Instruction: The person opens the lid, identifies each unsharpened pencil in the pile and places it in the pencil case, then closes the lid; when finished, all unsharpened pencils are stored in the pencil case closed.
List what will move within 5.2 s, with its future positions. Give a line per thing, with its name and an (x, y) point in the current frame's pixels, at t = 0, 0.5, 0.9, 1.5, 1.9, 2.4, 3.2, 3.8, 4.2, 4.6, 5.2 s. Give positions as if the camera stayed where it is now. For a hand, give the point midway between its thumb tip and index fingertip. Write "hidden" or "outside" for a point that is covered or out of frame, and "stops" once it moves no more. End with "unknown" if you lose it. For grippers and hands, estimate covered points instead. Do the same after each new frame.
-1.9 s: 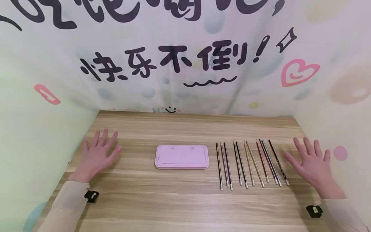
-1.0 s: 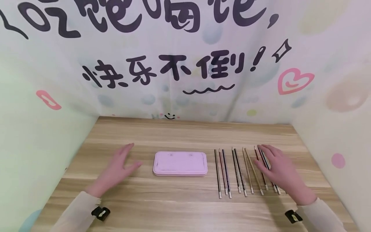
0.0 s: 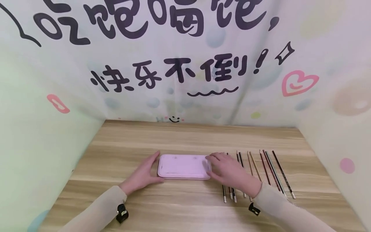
right hand: (206, 165) (189, 173) (187, 174) (184, 173) (185, 168) (182, 167) (181, 167) (188, 169) (189, 170) (190, 166) (195, 152)

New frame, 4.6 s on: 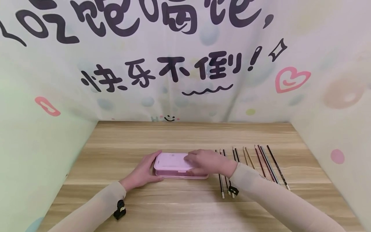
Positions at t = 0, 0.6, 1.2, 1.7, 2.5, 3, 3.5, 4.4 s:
pink pencil case: (181, 165) (182, 164) (182, 158) stops
right hand: (187, 165) (191, 151) (199, 136) (203, 138) (209, 143) (219, 167) (217, 170) (219, 172)

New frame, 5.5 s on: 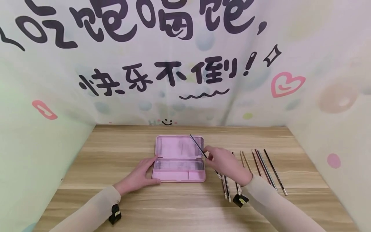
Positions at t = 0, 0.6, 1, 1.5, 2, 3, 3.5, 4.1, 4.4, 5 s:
black striped pencil: (206, 157) (194, 156) (183, 159) (180, 160) stops
right hand: (204, 156) (194, 157) (187, 160) (182, 161) (181, 161) (193, 163) (216, 164) (224, 170) stops

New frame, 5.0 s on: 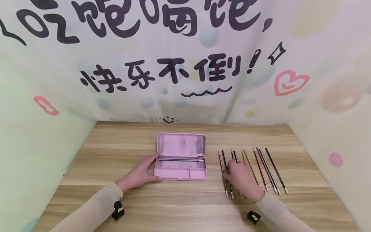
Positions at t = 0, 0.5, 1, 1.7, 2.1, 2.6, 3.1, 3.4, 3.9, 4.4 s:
dark blue pencil: (227, 174) (228, 165) (215, 155) (192, 157) (182, 162) stops
right hand: (227, 171) (226, 164) (215, 156) (194, 158) (188, 163) (182, 163) (183, 162) (183, 161) (190, 161) (208, 162)

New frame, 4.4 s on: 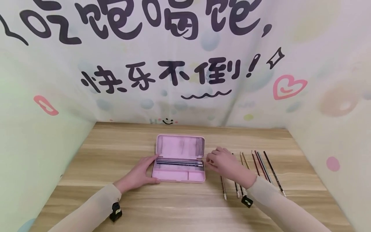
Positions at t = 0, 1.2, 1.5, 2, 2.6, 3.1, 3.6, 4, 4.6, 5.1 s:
dark green pencil: (238, 177) (238, 177) (238, 177) (239, 176) (237, 175) (237, 171) (232, 165) (226, 159) (208, 153) (192, 158)
right hand: (207, 164) (236, 172) (237, 173) (236, 173) (237, 174) (236, 170) (231, 164) (224, 159) (208, 155) (192, 160)

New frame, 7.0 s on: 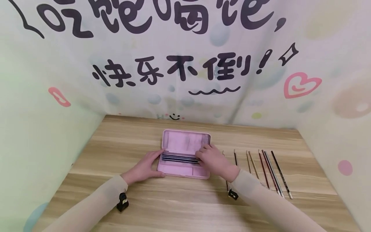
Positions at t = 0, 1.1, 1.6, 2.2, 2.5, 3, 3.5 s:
right hand: (198, 160) (250, 167) (256, 172) (256, 171) (257, 173) stops

